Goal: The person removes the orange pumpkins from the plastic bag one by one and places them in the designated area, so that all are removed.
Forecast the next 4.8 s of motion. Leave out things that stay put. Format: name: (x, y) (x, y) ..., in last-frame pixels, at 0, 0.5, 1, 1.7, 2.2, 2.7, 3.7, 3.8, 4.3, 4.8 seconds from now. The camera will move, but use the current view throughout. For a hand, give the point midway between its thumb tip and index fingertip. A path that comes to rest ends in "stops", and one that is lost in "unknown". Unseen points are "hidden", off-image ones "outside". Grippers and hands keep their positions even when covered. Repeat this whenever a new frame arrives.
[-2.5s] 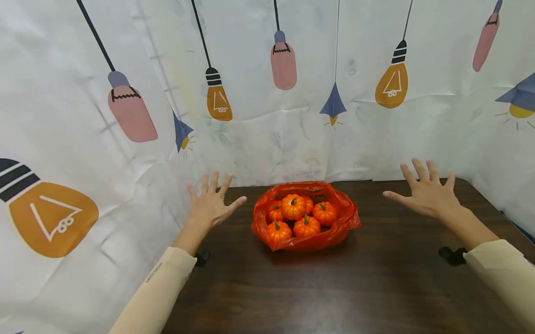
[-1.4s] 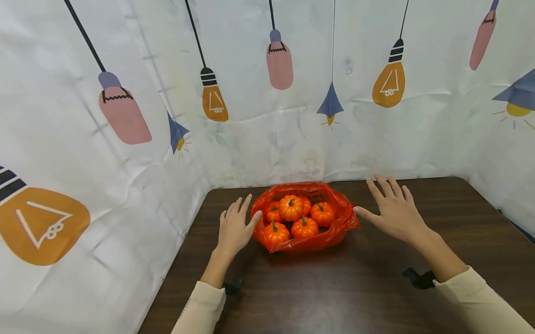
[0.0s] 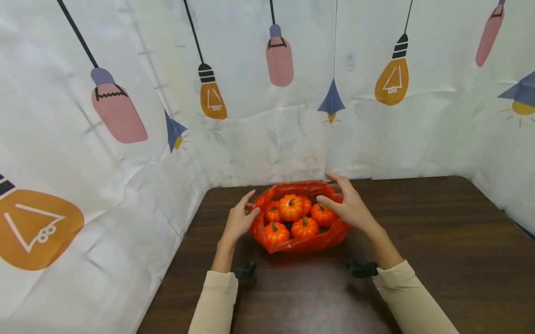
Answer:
small orange pumpkin: (291, 208) (291, 208) (291, 208) (291, 208) (290, 207) (291, 207) (301, 195) (304, 194) (316, 187) (326, 183)
left hand: (249, 200) (250, 203) (251, 203) (253, 205) (253, 206) (253, 206) (256, 210) stops
right hand: (315, 186) (298, 185) (287, 194) (284, 204) (284, 207) (285, 207) (296, 193) (299, 191) (313, 184) (324, 180)

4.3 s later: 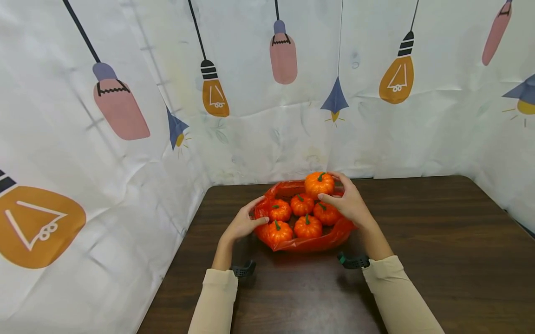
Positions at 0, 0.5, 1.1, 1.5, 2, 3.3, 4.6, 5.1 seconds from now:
small orange pumpkin: (319, 186) (330, 182) (345, 180) (350, 181) (363, 182) (364, 192) stops
right hand: (317, 183) (328, 179) (343, 177) (350, 178) (362, 179) (362, 190) stops

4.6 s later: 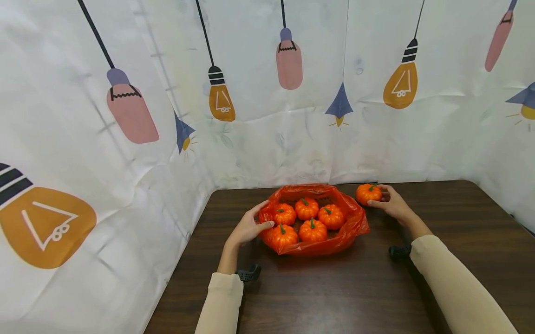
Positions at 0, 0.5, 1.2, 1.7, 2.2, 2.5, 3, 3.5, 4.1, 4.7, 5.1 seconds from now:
right hand: (368, 194) (368, 194) (379, 194) (361, 185) (328, 196) (319, 207) (312, 218) (313, 222) (311, 226) (309, 231) (308, 236)

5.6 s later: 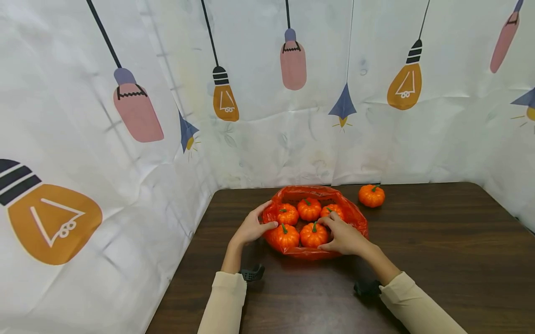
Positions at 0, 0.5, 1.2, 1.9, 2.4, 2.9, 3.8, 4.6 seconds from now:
small orange pumpkin: (314, 236) (315, 235) (320, 225) (326, 218) (334, 211) (344, 203) (371, 190) (391, 186)
right hand: (311, 239) (312, 238) (317, 227) (323, 220) (331, 212) (343, 204) (370, 190) (392, 186)

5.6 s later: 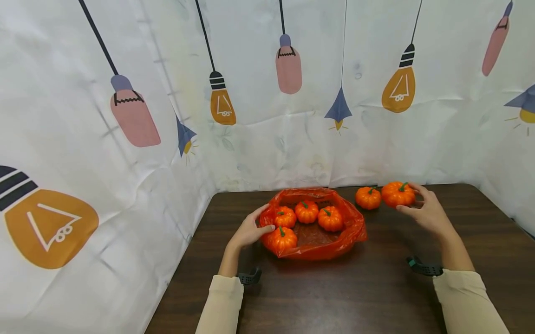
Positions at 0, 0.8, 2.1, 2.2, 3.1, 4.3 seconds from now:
right hand: (398, 196) (402, 204) (397, 200) (396, 200) (397, 200) (371, 193)

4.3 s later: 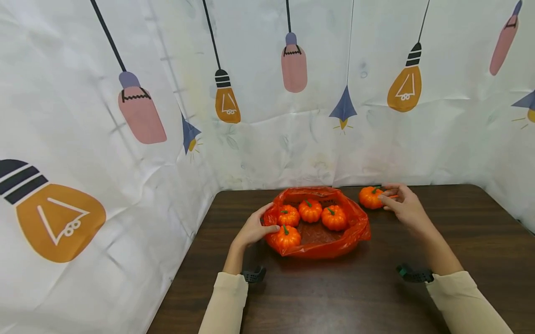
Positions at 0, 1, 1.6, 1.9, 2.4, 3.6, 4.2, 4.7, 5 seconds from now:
small orange pumpkin: (287, 238) (287, 238) (287, 238) (288, 238) (289, 238) (307, 224) (327, 214) (348, 208) (359, 205)
right hand: (375, 192) (298, 228) (285, 234) (283, 237) (283, 237) (302, 221) (325, 211) (348, 206) (360, 203)

